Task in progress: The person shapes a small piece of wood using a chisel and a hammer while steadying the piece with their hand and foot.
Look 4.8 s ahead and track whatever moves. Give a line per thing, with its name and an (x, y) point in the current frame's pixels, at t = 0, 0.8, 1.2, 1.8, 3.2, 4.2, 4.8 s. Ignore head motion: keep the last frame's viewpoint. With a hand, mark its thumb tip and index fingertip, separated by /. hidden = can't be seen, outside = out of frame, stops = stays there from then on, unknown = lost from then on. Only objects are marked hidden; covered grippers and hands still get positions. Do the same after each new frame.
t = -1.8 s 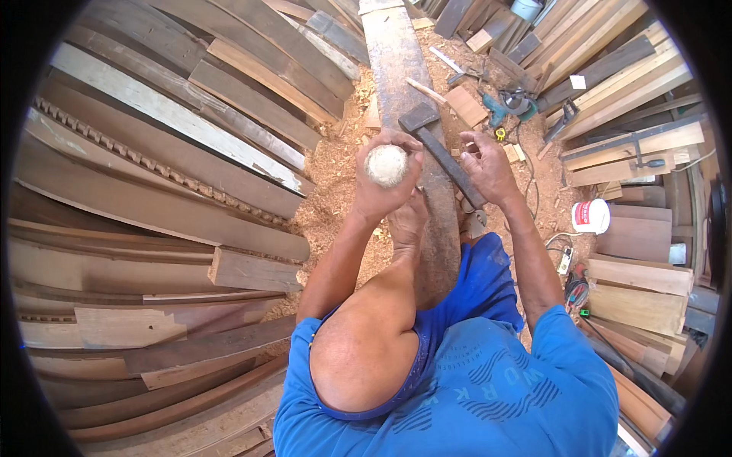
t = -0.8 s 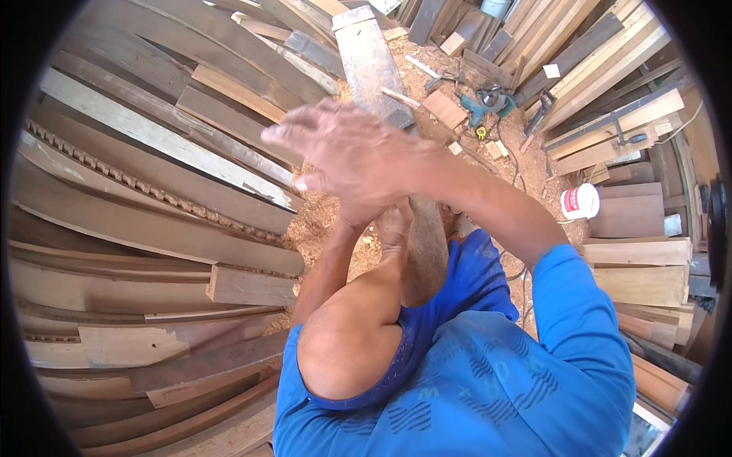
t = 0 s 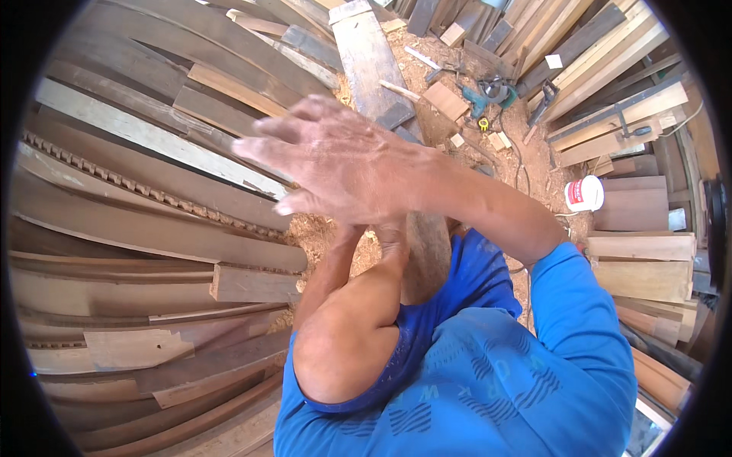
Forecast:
chisel with dark handle and frayed end: (355, 182) (363, 172) (301, 177) (300, 177) (346, 166) hidden (352, 156)
thin wooden strip: hidden hidden (394, 189) (397, 187) (381, 182) hidden hidden
left hand: (385, 297)/(388, 271) (385, 165)/(379, 150) (326, 154)/(317, 148) (324, 152)/(316, 146) (378, 153)/(370, 139) (381, 177)/(375, 160) (381, 146)/(376, 135)
right hand: (296, 202)/(252, 139) (367, 166)/(361, 129) (396, 188)/(394, 182) (397, 191)/(398, 187) (429, 137)/(428, 122) (321, 210)/(290, 169) (339, 70)/(325, 0)

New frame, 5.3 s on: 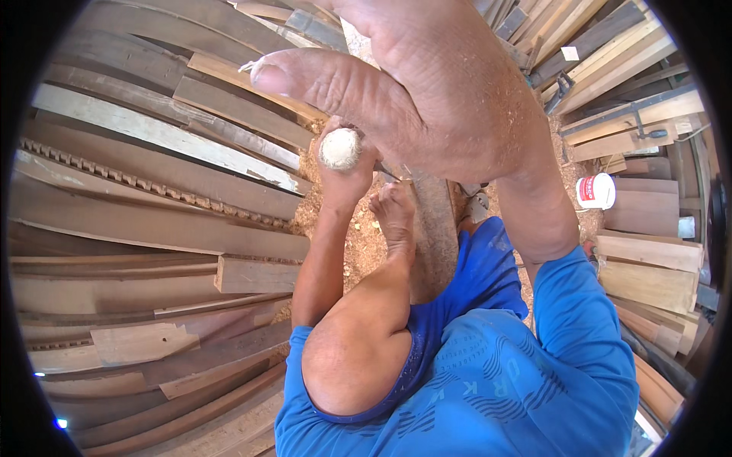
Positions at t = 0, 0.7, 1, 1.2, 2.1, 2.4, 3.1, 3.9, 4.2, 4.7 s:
chisel with dark handle and frayed end: (342, 150) hidden hidden hidden hidden hidden (395, 185) (451, 196) (465, 191) (467, 193)
thin wooden strip: hidden hidden hidden hidden hidden hidden hidden (400, 161) (410, 168) (419, 177)
left hand: (370, 145)/(364, 137) (404, 237)/(405, 199) (415, 255)/(420, 206) (405, 214)/(405, 174) (411, 192)/(404, 152) (414, 181)/(408, 141) (399, 183)/(388, 154) (394, 166)/(395, 163) (392, 178)/(393, 172) (390, 188)/(394, 176)
right hand: (297, 82)/outside (261, 222)/(210, 155) (303, 205)/(271, 162) (278, 212)/(239, 157) (297, 200)/(252, 135) (352, 188)/(335, 142) (400, 192)/(399, 163) (454, 214)/(454, 205) (477, 202)/(475, 194) (481, 200)/(474, 195)

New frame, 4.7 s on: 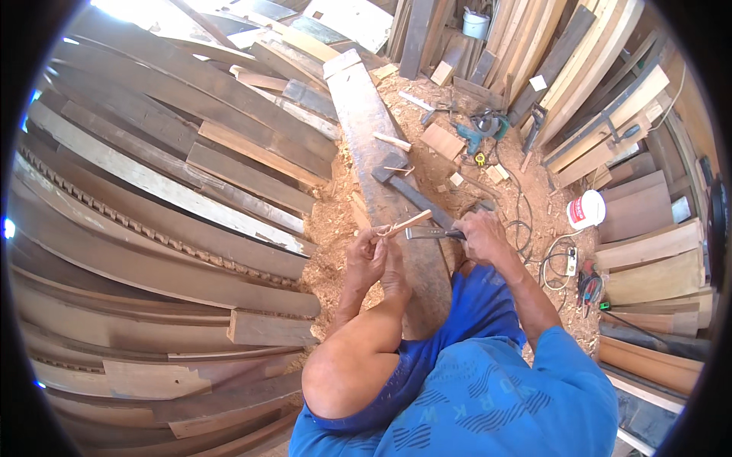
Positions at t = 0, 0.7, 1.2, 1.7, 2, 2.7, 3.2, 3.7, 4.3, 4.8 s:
chisel with dark handle and frayed end: (451, 233) (436, 212) (431, 239) (423, 227) (471, 236) (498, 256) (460, 249) (409, 224) (407, 205) (430, 191)
thin wooden strip: (405, 224) (416, 212) (406, 231) (397, 221) (469, 250) (486, 262) (452, 261) (397, 207) (375, 193) (389, 189)
thin wooden splinter: hidden (389, 226) (384, 223) (380, 220) (377, 219) (362, 226) (382, 216) (362, 165) hidden hidden
left hand: (381, 236)/(384, 226) (398, 239)/(399, 221) (401, 238)/(408, 232) (392, 233)/(392, 228) (379, 229)/(378, 232) (357, 224)/(374, 224) (387, 221)/(398, 218) (360, 172)/(374, 177) (356, 185)/(359, 179) (368, 189)/(363, 181)
right hand: (464, 238)/(458, 235) (416, 218)/(419, 220) (407, 238)/(410, 238) (412, 234)/(416, 234) (460, 241)/(460, 247) (498, 242)/(488, 234) (455, 228)/(444, 224) (401, 191)/(392, 198) (388, 189)/(387, 199) (412, 190)/(415, 189)

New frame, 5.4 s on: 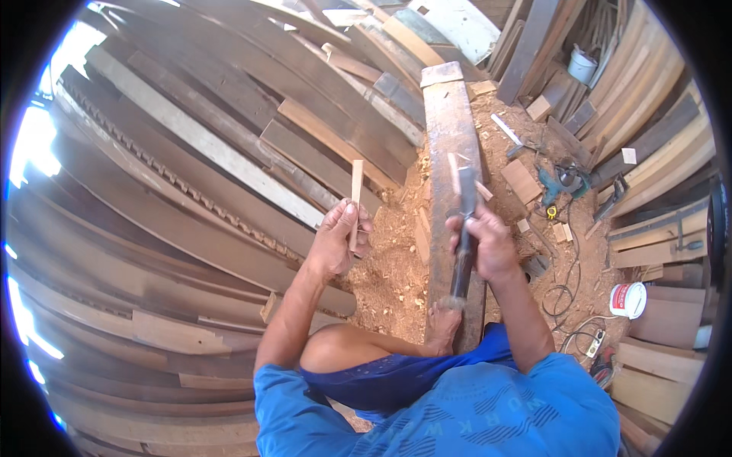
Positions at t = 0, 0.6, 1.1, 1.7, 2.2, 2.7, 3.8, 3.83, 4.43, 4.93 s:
chisel with dark handle and frayed end: (467, 238) (389, 373) (382, 379) (370, 367) (407, 370) (385, 371) (385, 361) (379, 362) (378, 378) (362, 370)
thin wooden strip: (356, 206) (372, 291) (366, 315) (349, 296) (373, 353) hidden (360, 326) (356, 321) (368, 314) (343, 296)
left hand: (350, 205)/(363, 215) (362, 303)/(384, 306) (362, 327)/(378, 335) (338, 304)/(359, 310) (370, 354)/(387, 361) (374, 350)/(381, 353) (353, 329)/(372, 332) (350, 322)/(370, 324) (362, 338)/(380, 345) (338, 309)/(355, 306)
right hand: (473, 218)/(459, 204) (380, 345)/(373, 349) (373, 354)/(370, 358) (361, 342)/(356, 347) (401, 342)/(400, 347) (382, 346)/(382, 353) (378, 334)/(375, 340) (370, 334)/(368, 340) (368, 360)/(367, 367) (349, 339)/(347, 347)

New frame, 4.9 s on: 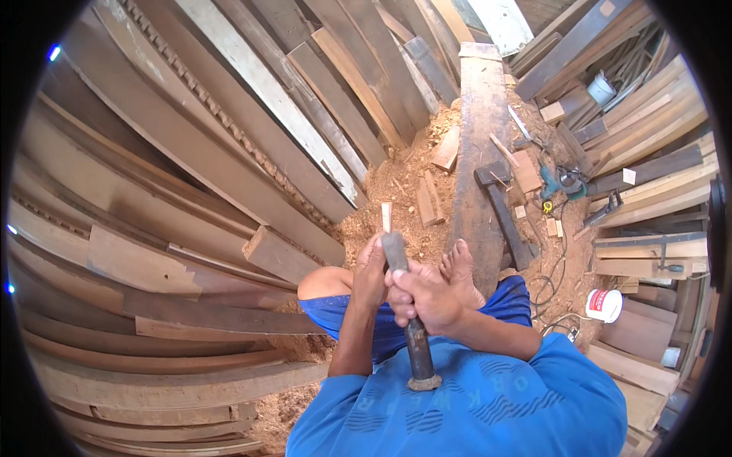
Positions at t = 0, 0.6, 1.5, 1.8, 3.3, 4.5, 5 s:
chisel with dark handle and frayed end: (409, 311) (476, 290) (472, 299) (410, 309) (456, 308) (469, 300) (414, 311)
thin wooden strip: (387, 221) (409, 310) (418, 322) (385, 221) (416, 310) (417, 318) (390, 233)
left hand: (379, 235)/(396, 235) (404, 320)/(420, 325) (407, 316)/(412, 331) (372, 237)/(388, 249) (401, 306)/(414, 324) (414, 325)/(418, 332) (372, 240)/(398, 247)
right hand: (398, 269)/(393, 280) (481, 262)/(473, 273) (474, 263)/(465, 270) (402, 268)/(398, 275) (452, 282)/(446, 294) (470, 261)/(462, 272) (408, 273)/(398, 281)

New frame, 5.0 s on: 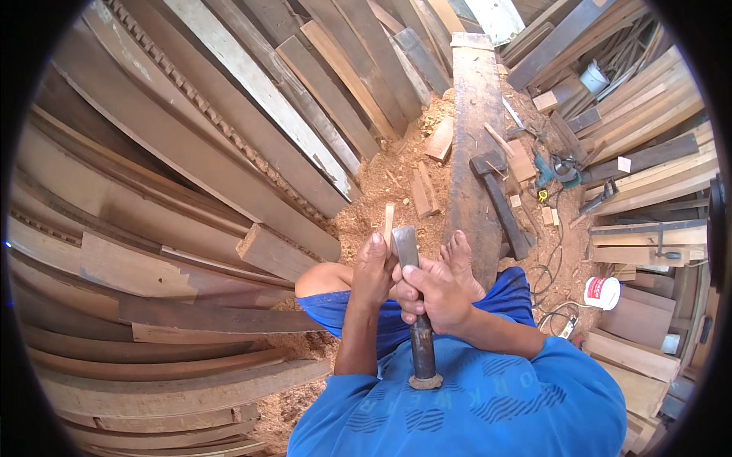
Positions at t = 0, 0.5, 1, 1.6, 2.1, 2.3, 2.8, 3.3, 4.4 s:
chisel with dark handle and frayed end: (416, 306) (415, 316) (439, 290) (415, 320) (412, 309) (416, 316) (438, 290) (408, 318) (414, 319)
thin wooden strip: (388, 226) (394, 240) (373, 252) (389, 228) (385, 219) (394, 233) (371, 252) (387, 225) (394, 222)
left hand: (370, 234)/(396, 241) (384, 263)/(400, 274) (363, 254)/(385, 259) (378, 247)/(392, 263) (369, 242)/(390, 254) (380, 250)/(400, 259) (361, 262)/(380, 272) (369, 241)/(391, 251) (379, 241)/(395, 256)
right hand: (409, 267)/(399, 276) (403, 286)/(397, 297) (434, 251)/(427, 259) (398, 291)/(395, 302) (399, 269)/(393, 281) (400, 283)/(396, 294) (436, 249)/(421, 254) (392, 283)/(386, 292) (399, 286)/(394, 296)

